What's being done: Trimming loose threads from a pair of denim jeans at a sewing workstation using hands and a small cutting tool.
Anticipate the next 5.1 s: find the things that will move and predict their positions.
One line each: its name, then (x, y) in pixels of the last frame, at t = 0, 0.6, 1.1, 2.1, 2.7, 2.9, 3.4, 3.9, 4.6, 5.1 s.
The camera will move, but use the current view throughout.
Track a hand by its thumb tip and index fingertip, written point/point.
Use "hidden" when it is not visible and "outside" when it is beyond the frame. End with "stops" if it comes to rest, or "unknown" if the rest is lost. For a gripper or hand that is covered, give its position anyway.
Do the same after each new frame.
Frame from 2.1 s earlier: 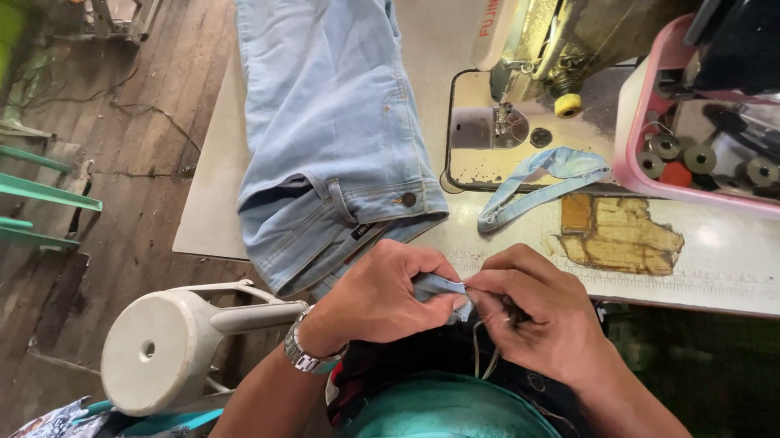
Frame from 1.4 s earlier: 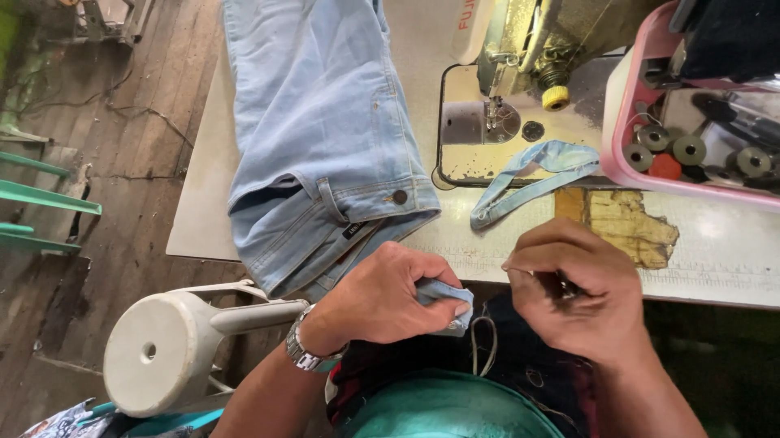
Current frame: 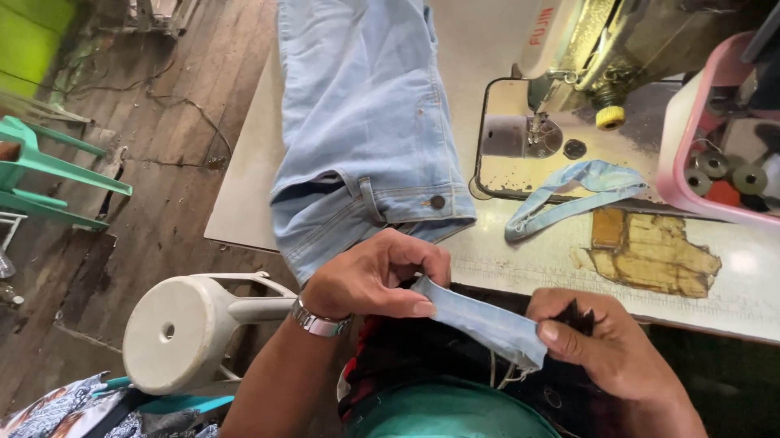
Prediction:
light blue denim hem loop: (480, 322) (467, 312) (454, 296) (484, 268) (487, 259) (493, 254) (492, 251) (475, 264) (478, 273) (482, 270)
black thread snips: (574, 320) (559, 302) (589, 287) (534, 307) (554, 297) (563, 288) (567, 282) (535, 299) (564, 290) (608, 266)
left hand: (435, 308)/(433, 299) (438, 328)/(436, 308) (462, 293)/(463, 275) (492, 265)/(484, 227) (480, 263)/(480, 273) (457, 253)/(468, 265) (441, 244)/(447, 260) (466, 238)/(485, 243) (480, 262)/(496, 263) (480, 258)/(489, 265)
right hand: (540, 324)/(536, 337) (532, 307)/(527, 324) (541, 282)/(534, 267) (487, 311)/(496, 305) (517, 288)/(507, 292) (527, 280)/(521, 285) (530, 271)/(525, 280) (493, 303)/(488, 294) (522, 276)/(512, 270) (559, 257)/(552, 258)

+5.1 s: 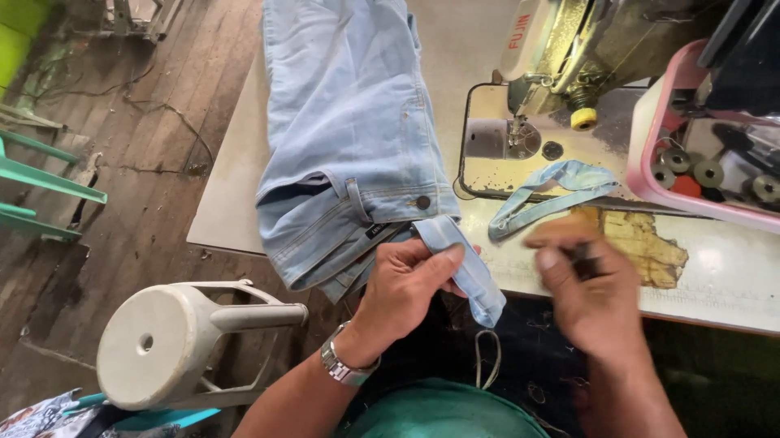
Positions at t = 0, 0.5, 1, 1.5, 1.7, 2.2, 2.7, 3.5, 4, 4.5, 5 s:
light blue denim hem loop: (464, 268) (450, 259) (445, 253) (447, 252) (446, 250) (451, 250) (450, 268) (452, 263) (452, 262) (451, 268) (461, 270)
black thread snips: (581, 259) (549, 262) (538, 275) (565, 268) (535, 279) (525, 286) (528, 291) (524, 292) (524, 292) (531, 283) (550, 277)
left hand: (462, 255)/(472, 263) (436, 233)/(449, 238) (472, 272)/(468, 288) (473, 273)/(454, 295) (473, 269)/(466, 289) (461, 261)/(465, 272) (442, 249)/(449, 252) (457, 259)/(466, 266) (459, 272)/(470, 261) (458, 256)/(462, 270) (463, 258)/(467, 274)
right hand: (537, 253)/(530, 254) (520, 253)/(492, 268) (503, 268)/(494, 272) (522, 262)/(514, 270) (495, 279)/(496, 275) (491, 295)/(488, 283) (490, 294)/(485, 302) (486, 294)/(470, 296) (481, 298)/(481, 298) (489, 293)/(481, 273) (524, 283)/(494, 266)

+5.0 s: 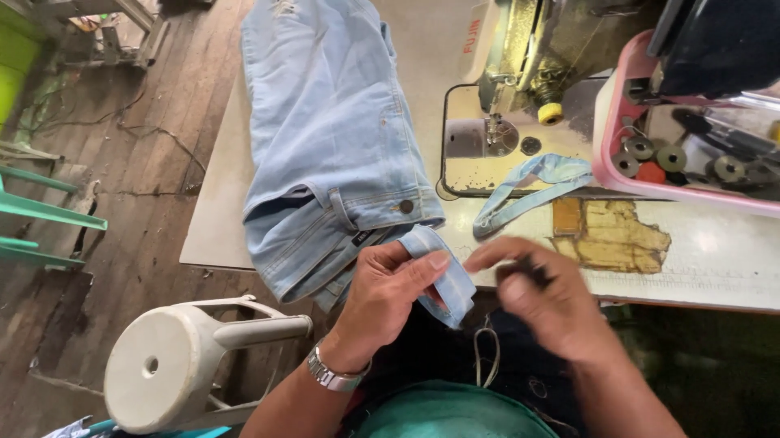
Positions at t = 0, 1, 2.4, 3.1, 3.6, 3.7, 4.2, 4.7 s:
black thread snips: (531, 273) (511, 286) (563, 246) (546, 242) (532, 256) (521, 259) (533, 268) (518, 263)
left hand: (446, 260)/(452, 275) (443, 258)/(450, 250) (424, 246)/(454, 239) (424, 239)/(452, 239) (424, 233)/(449, 232) (429, 237)/(450, 236) (415, 236)/(442, 239) (423, 241)/(449, 243)
right hand: (505, 281)/(478, 265) (487, 301)/(471, 279) (528, 233)/(519, 253) (543, 244)/(502, 244) (509, 249)/(496, 251) (483, 257)/(476, 260) (509, 260)/(484, 266) (480, 257)/(483, 281)

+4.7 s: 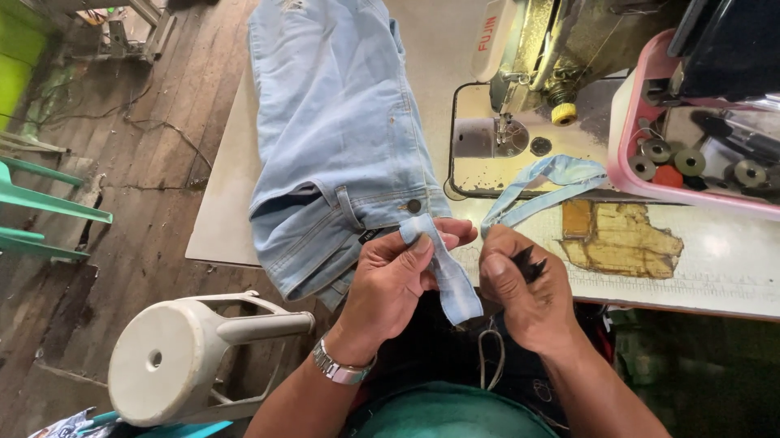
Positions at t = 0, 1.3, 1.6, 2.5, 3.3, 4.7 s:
light blue denim hem loop: (445, 265) (449, 265) (448, 265) (454, 243) (468, 236) (472, 247)
black thread snips: (526, 265) (515, 270) (530, 259) (531, 300) (557, 295) (534, 287)
left hand: (430, 241)/(456, 243) (470, 269)/(464, 249) (466, 265)/(457, 245) (440, 240)/(443, 197) (449, 227)/(455, 209) (451, 228)/(481, 233)
right hand: (488, 259)/(491, 282) (483, 257)/(476, 278) (503, 254)/(492, 260) (478, 283)/(484, 262) (512, 291)/(511, 287) (492, 287)/(487, 306)

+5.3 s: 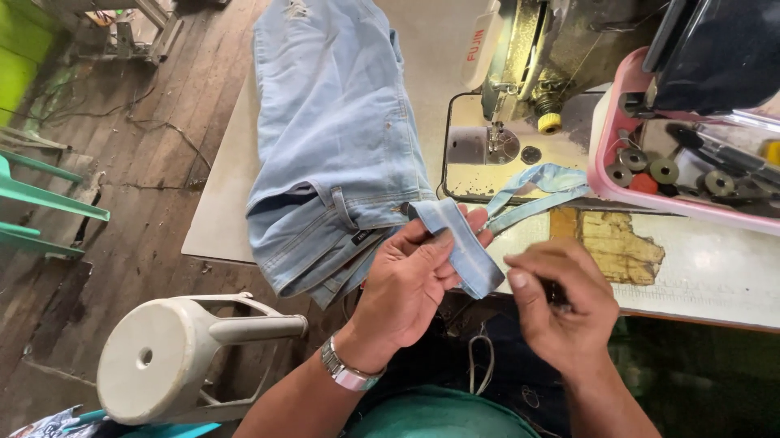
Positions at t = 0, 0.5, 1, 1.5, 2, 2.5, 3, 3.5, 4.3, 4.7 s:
light blue denim hem loop: (463, 246) (462, 240) (466, 235) (467, 250) (464, 263) (460, 260) (453, 252) (470, 264) (474, 262) (448, 261)
black thread snips: (555, 293) (517, 315) (508, 294) (557, 282) (543, 288) (542, 281) (549, 286) (570, 286) (566, 279) (567, 296)
left hand: (451, 234)/(469, 212) (455, 232)/(470, 209) (471, 238)/(486, 216) (456, 233)/(469, 212) (464, 243)/(494, 238) (446, 232)/(476, 223) (480, 276)/(484, 254) (489, 293)/(491, 273) (486, 294)/(483, 265) (453, 291)/(459, 249)
right hand: (513, 272)/(507, 261) (480, 307)/(478, 313) (479, 269)/(476, 263) (521, 277)/(513, 273) (510, 269)/(511, 299) (493, 285)/(502, 268) (491, 284)/(504, 264) (530, 286)/(523, 288) (525, 274)/(518, 291) (532, 295)/(528, 303)

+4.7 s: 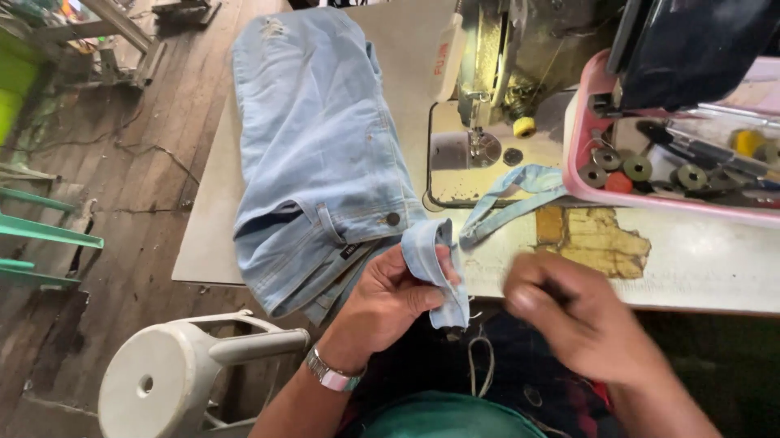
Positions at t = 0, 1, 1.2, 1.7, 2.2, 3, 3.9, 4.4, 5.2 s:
light blue denim hem loop: (436, 268) (447, 269) (450, 268) (454, 267) (439, 265) (419, 285) (442, 279) (432, 254) (420, 267)
black thread snips: (555, 296) (517, 270) (507, 277) (511, 275) (500, 294) (495, 301) (567, 265) (500, 302) (501, 318)
left hand: (443, 298)/(447, 255) (460, 291)/(451, 258) (457, 293)/(449, 261) (466, 294)/(451, 261) (426, 263)/(427, 244) (400, 250)/(402, 242) (437, 279)/(427, 282) (407, 240)/(410, 205) (389, 216)/(404, 192)
right hand: (520, 298)/(516, 305) (490, 281)/(463, 263) (460, 299)/(467, 291) (474, 283)/(475, 286) (448, 307)/(466, 317) (449, 314)/(456, 323) (524, 249)/(508, 261) (455, 320)/(458, 321) (466, 327)/(449, 346)

